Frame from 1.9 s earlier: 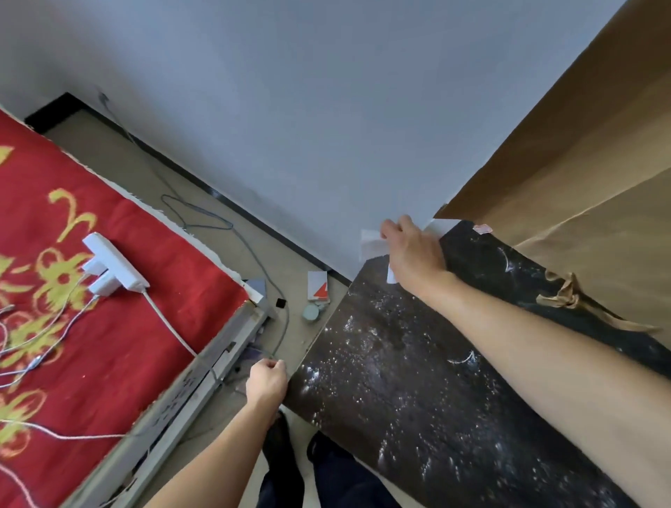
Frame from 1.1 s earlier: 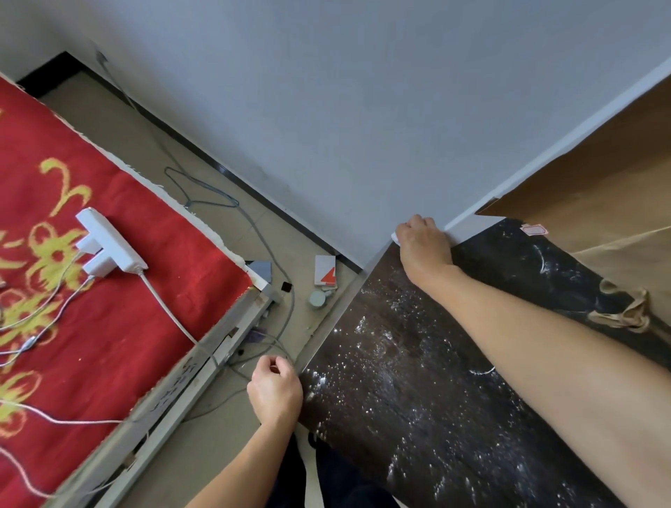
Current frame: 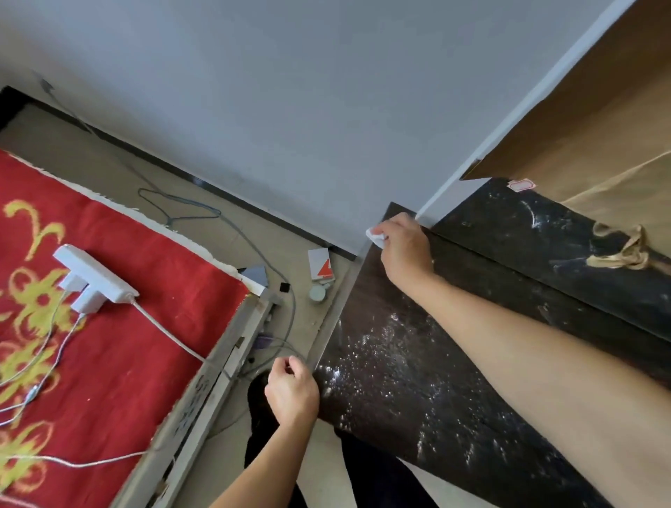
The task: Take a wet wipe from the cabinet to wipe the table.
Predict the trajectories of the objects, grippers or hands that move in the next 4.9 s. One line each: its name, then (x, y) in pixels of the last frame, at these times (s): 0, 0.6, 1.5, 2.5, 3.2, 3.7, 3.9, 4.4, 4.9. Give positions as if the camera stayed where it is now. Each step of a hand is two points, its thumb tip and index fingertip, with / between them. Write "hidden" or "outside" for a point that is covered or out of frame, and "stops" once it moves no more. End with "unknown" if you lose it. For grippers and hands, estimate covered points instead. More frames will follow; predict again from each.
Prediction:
white wet wipe: (375, 237) (371, 297) (317, 439) (411, 228) (404, 293) (381, 327) (375, 419) (370, 462) (375, 447)
left hand: (288, 361)/(301, 370) (356, 254)/(344, 268) (371, 262)/(365, 268) (329, 337)/(329, 348) (331, 338)/(330, 357) (332, 335)/(329, 355) (333, 337)/(332, 353) (332, 336)/(329, 350) (331, 336)/(329, 344)
right hand: (389, 246)/(376, 234) (388, 306)/(371, 296) (329, 444)/(308, 446) (431, 259)/(414, 237) (414, 312)/(396, 304) (402, 335)/(384, 328) (395, 415)/(375, 416) (386, 487)/(368, 476) (390, 456)/(384, 452)

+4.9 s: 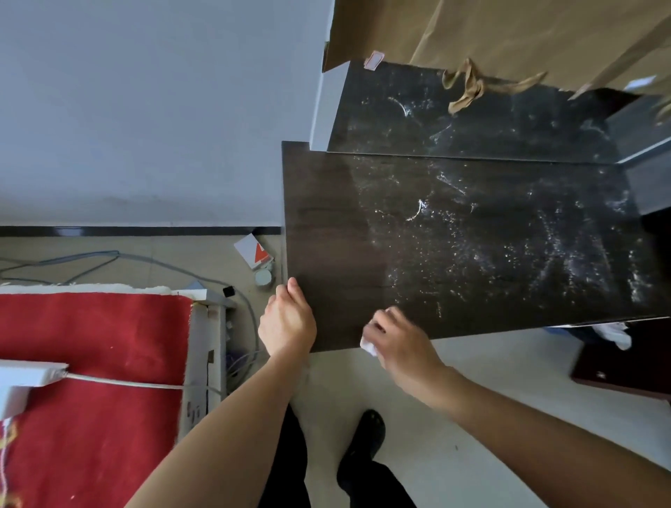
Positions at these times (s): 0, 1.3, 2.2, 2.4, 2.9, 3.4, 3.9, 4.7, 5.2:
white wet wipe: (368, 346) (375, 163) (385, 276) (358, 177) (384, 222) (408, 275) (398, 330) (407, 160) (427, 260)
right hand: (382, 344)/(377, 344) (391, 170)/(374, 165) (400, 263)/(389, 278) (371, 174)/(355, 177) (401, 216)/(380, 217) (427, 273)/(404, 270) (412, 323)/(391, 322) (422, 186)/(401, 161) (442, 261)/(432, 262)

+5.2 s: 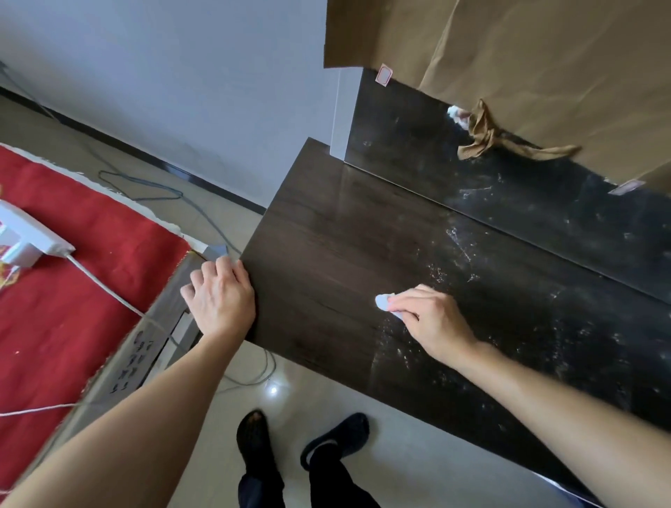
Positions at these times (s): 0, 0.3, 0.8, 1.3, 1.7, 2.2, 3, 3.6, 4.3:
white wet wipe: (386, 304) (408, 203) (428, 222) (413, 296) (404, 320) (393, 303) (364, 456) (426, 210) (447, 292)
left hand: (235, 263)/(230, 268) (247, 280)/(227, 270) (247, 279)/(227, 270) (248, 278)/(228, 269) (248, 279)/(228, 270) (248, 281)/(229, 270) (259, 289)/(242, 268) (327, 315)/(311, 295) (330, 313)/(310, 295)
right hand: (402, 312)/(389, 307) (417, 207)/(407, 208) (438, 219)/(425, 213) (429, 294)/(410, 293) (421, 330)/(399, 320) (406, 311)/(387, 297) (386, 449)/(361, 445) (441, 232)/(424, 200) (464, 293)/(450, 297)

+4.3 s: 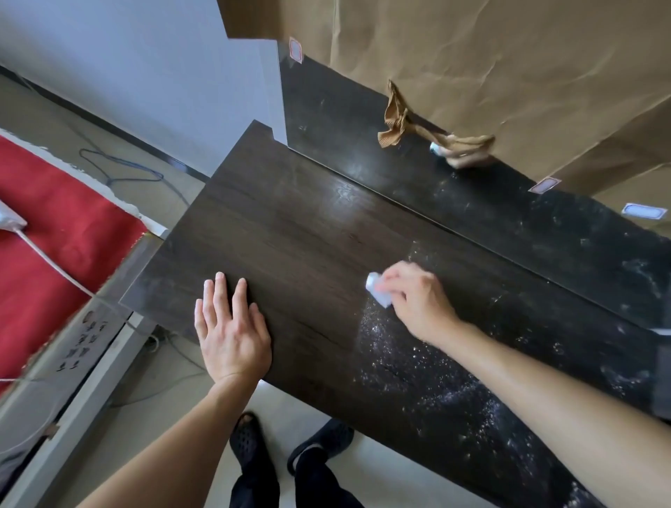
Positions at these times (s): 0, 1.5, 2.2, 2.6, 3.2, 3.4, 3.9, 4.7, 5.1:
white wet wipe: (377, 289) (401, 351) (397, 283) (349, 404) (360, 379) (433, 306) (410, 339) (429, 243) (529, 274)
left hand: (249, 303)/(235, 284) (248, 304)/(235, 283) (248, 304)/(235, 284) (248, 304)/(236, 283) (248, 306)/(237, 283) (250, 306)/(239, 284) (251, 307)/(238, 284) (320, 341)/(315, 318) (321, 341)/(311, 318)
right hand: (395, 291)/(380, 295) (419, 341)/(395, 342) (406, 288)/(389, 276) (366, 385)/(338, 386) (378, 376)/(352, 369) (447, 325)/(429, 301) (426, 355)/(408, 330) (441, 261)/(427, 252) (524, 297)/(516, 285)

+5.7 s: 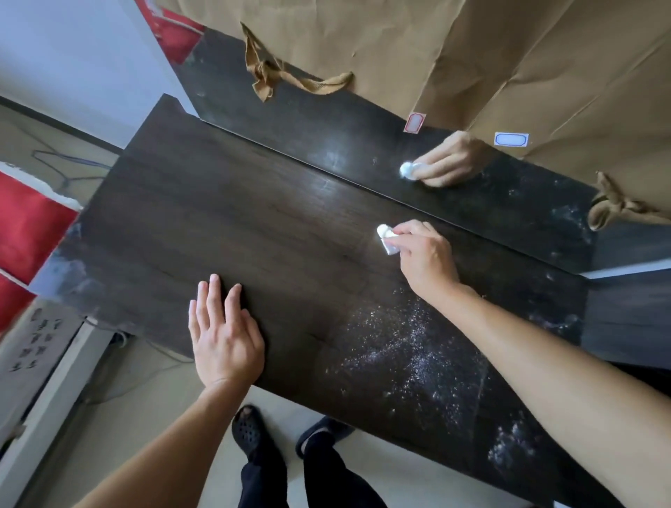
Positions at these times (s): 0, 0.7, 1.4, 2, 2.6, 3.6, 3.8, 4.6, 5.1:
white wet wipe: (388, 239) (408, 232) (352, 270) (338, 307) (391, 305) (343, 370) (351, 286) (423, 221) (499, 254)
left hand: (240, 310)/(230, 288) (240, 311)/(229, 289) (239, 312)/(230, 289) (239, 311)/(231, 289) (240, 313)/(232, 289) (239, 313)/(233, 289) (240, 313)/(234, 290) (295, 345)/(284, 322) (299, 345)/(284, 321)
right hand: (402, 246)/(387, 247) (424, 245)/(407, 227) (375, 283)/(351, 275) (356, 320)/(336, 313) (390, 333)/(382, 323) (332, 360)/(340, 363) (363, 300)/(349, 285) (434, 228)/(420, 220) (509, 267)/(503, 254)

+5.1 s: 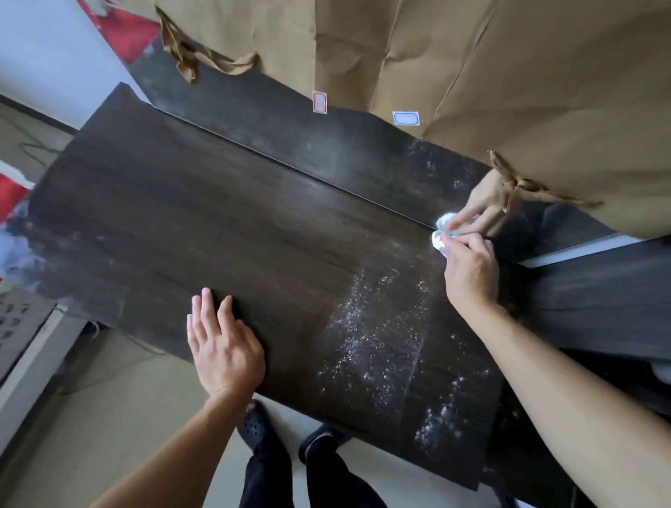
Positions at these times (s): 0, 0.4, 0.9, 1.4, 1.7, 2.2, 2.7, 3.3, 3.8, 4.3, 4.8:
white wet wipe: (440, 242) (377, 359) (342, 314) (359, 241) (340, 378) (315, 361) (313, 330) (460, 290) (424, 311) (397, 293) (398, 252)
left hand: (234, 324)/(222, 300) (234, 322)/(222, 300) (233, 323)/(222, 301) (233, 322)/(223, 301) (232, 322)/(223, 301) (233, 323)/(224, 302) (233, 324)/(228, 302) (266, 336)/(264, 313) stops
right hand: (449, 254)/(444, 241) (377, 342)/(367, 347) (353, 320)/(340, 321) (369, 254)/(354, 246) (342, 363)/(331, 364) (329, 368)/(308, 364) (328, 342)/(306, 331) (472, 296)/(458, 292) (427, 333)/(412, 324) (409, 302)/(395, 297) (411, 268)/(398, 261)

